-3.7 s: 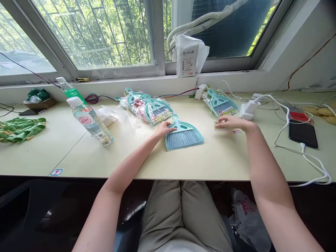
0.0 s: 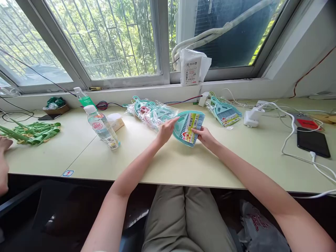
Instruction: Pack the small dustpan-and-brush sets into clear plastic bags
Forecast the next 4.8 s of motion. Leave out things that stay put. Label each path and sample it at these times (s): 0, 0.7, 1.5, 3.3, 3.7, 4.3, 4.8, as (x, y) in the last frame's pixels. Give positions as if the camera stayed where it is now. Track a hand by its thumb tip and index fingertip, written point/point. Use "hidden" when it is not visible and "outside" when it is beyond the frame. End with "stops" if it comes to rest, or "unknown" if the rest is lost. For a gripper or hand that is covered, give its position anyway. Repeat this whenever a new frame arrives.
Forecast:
teal dustpan-and-brush set: (187, 127) (189, 120) (197, 111) (173, 130) (194, 113) (192, 116) (194, 117)
colorful paper label: (192, 128) (197, 123) (210, 114) (184, 136) (206, 122) (198, 126) (196, 125)
clear plastic bag: (163, 118) (178, 101) (191, 102) (167, 126) (195, 108) (194, 112) (196, 113)
left hand: (174, 124)/(180, 118) (175, 116)/(180, 115) (212, 149)/(216, 148) unknown
right hand: (190, 129)/(191, 126) (194, 125)/(195, 123) (202, 118)/(205, 116) (182, 135)/(183, 132) (200, 123)/(200, 120) (198, 127)/(196, 122) (194, 127)/(203, 121)

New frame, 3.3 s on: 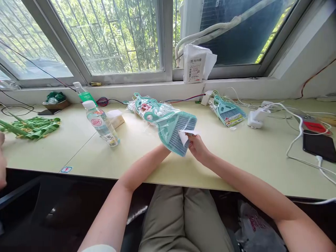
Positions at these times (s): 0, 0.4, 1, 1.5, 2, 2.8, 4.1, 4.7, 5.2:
teal dustpan-and-brush set: (175, 130) (198, 113) (195, 115) (197, 117) (187, 116) (187, 123) stops
colorful paper label: (186, 136) (209, 122) (201, 126) (199, 125) (188, 124) (186, 126) (187, 130) (190, 128) (192, 130)
clear plastic bag: (169, 125) (198, 107) (196, 111) (197, 112) (185, 114) (187, 123) stops
right hand: (185, 135)/(185, 132) (203, 123)/(204, 120) (201, 127)/(199, 122) (197, 127)/(206, 120) (197, 124)/(206, 109) (203, 124)/(201, 127) (192, 130)/(194, 134) (193, 128)/(197, 130) (199, 132)/(197, 126)

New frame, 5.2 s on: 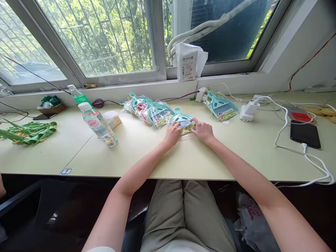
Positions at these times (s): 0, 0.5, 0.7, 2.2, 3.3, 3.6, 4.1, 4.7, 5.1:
teal dustpan-and-brush set: (182, 121) (180, 120) (180, 120) (179, 119) (148, 107) (143, 99) (157, 107) stops
colorful paper label: (186, 126) (182, 128) (182, 128) (180, 121) (152, 111) (146, 105) (161, 113) stops
clear plastic bag: (182, 121) (180, 120) (180, 120) (179, 119) (149, 105) (144, 98) (157, 107) stops
teal dustpan: (222, 107) (222, 107) (222, 107) (222, 107) (221, 106) (212, 99) (180, 110) (178, 114) (175, 118)
small teal brush: (222, 107) (222, 107) (222, 107) (222, 107) (221, 106) (212, 99) (180, 110) (177, 114) (175, 117)
colorful paper label: (227, 114) (227, 114) (227, 114) (227, 114) (230, 112) (218, 103) (185, 114) (185, 120) (185, 120)
clear plastic bag: (220, 105) (220, 105) (220, 105) (220, 105) (220, 104) (211, 97) (180, 108) (178, 108) (168, 108)
right hand: (193, 127)/(191, 122) (186, 132)/(183, 131) (184, 134)/(180, 129) (189, 123)/(192, 116) (218, 117)/(220, 113) (207, 112)/(204, 110) (178, 124)/(178, 125) (184, 119)/(189, 118) (184, 119)/(188, 115)

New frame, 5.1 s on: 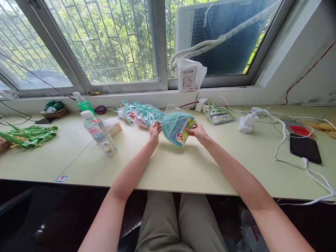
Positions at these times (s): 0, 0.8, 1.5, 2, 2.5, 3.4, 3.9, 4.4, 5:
teal dustpan: (176, 127) (193, 121) (185, 139) (185, 139) (179, 141) (184, 141) (193, 141) (190, 141) (187, 138)
small teal brush: (176, 127) (193, 121) (183, 137) (179, 138) (203, 128) (205, 129) (190, 143) (187, 143) (185, 139)
colorful paper label: (185, 130) (202, 126) (235, 132) (236, 135) stops
clear plastic bag: (169, 118) (136, 123) (137, 132) stops
left hand: (159, 120)/(161, 120) (139, 120)/(131, 113) (175, 129)/(178, 131) (173, 129)/(177, 132) (169, 131)/(170, 135) (172, 135)/(170, 141) (179, 143)/(178, 146) (174, 137)/(178, 138) (181, 134)/(183, 132)
right hand: (184, 129)/(189, 125) (198, 124)/(203, 122) (234, 124)/(237, 125) (181, 132)/(181, 130) (200, 120)/(196, 124) (203, 124)/(205, 124) (185, 138)/(186, 136) (181, 139)/(182, 137) (184, 128)/(187, 126)

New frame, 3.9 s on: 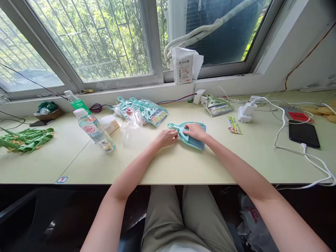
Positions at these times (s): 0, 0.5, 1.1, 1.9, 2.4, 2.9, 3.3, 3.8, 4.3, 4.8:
teal dustpan: (191, 134) (188, 135) (184, 132) (179, 128) (176, 126) (173, 116) (184, 115) (187, 117) (193, 113) (183, 122)
small teal brush: (188, 136) (185, 137) (182, 132) (179, 128) (175, 126) (173, 116) (184, 115) (187, 117) (192, 113) (182, 122)
colorful paper label: (234, 125) (234, 125) (234, 125) (196, 127) (180, 130) (182, 121) (189, 116) (192, 118) (198, 114) (187, 122)
clear plastic bag: (132, 127) (132, 127) (132, 127) (132, 127) (132, 127) (132, 127) (132, 127) (130, 132) (160, 104) (157, 118)
left hand: (177, 137)/(176, 140) (172, 132)/(176, 132) (179, 128)/(181, 126) (174, 128)/(174, 124) (178, 130)/(174, 123) (177, 128)/(170, 117) (145, 111)/(141, 106) (145, 129)/(143, 129) (165, 123)/(167, 120) (160, 128)/(160, 126)
right hand: (183, 131)/(184, 129) (179, 133)/(180, 131) (182, 121)/(184, 120) (193, 123)/(195, 118) (179, 127)/(184, 121) (181, 124)/(183, 120) (188, 119)/(193, 116) (191, 120)/(196, 118) (197, 117)/(201, 114) (189, 125)/(189, 120)

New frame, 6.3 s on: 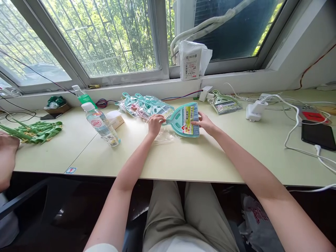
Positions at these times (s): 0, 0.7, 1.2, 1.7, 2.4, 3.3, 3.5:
teal dustpan: (184, 120) (175, 125) (183, 115) (182, 114) (191, 108) (163, 127) (186, 102)
small teal brush: (183, 120) (174, 125) (182, 115) (181, 114) (191, 108) (163, 127) (186, 102)
colorful paper label: (188, 120) (177, 125) (187, 116) (186, 117) (194, 112) (168, 132) (189, 108)
clear plastic bag: (163, 130) (160, 118) (169, 110) (179, 101) (193, 106) (163, 124) (186, 99)
left hand: (164, 120)/(167, 120) (170, 113)/(172, 109) unknown
right hand: (189, 123)/(192, 114) (179, 128)/(182, 122) (186, 119)/(190, 117) (185, 119)/(190, 118) (192, 115)/(196, 113) (169, 133)/(169, 128) (187, 114)/(188, 110)

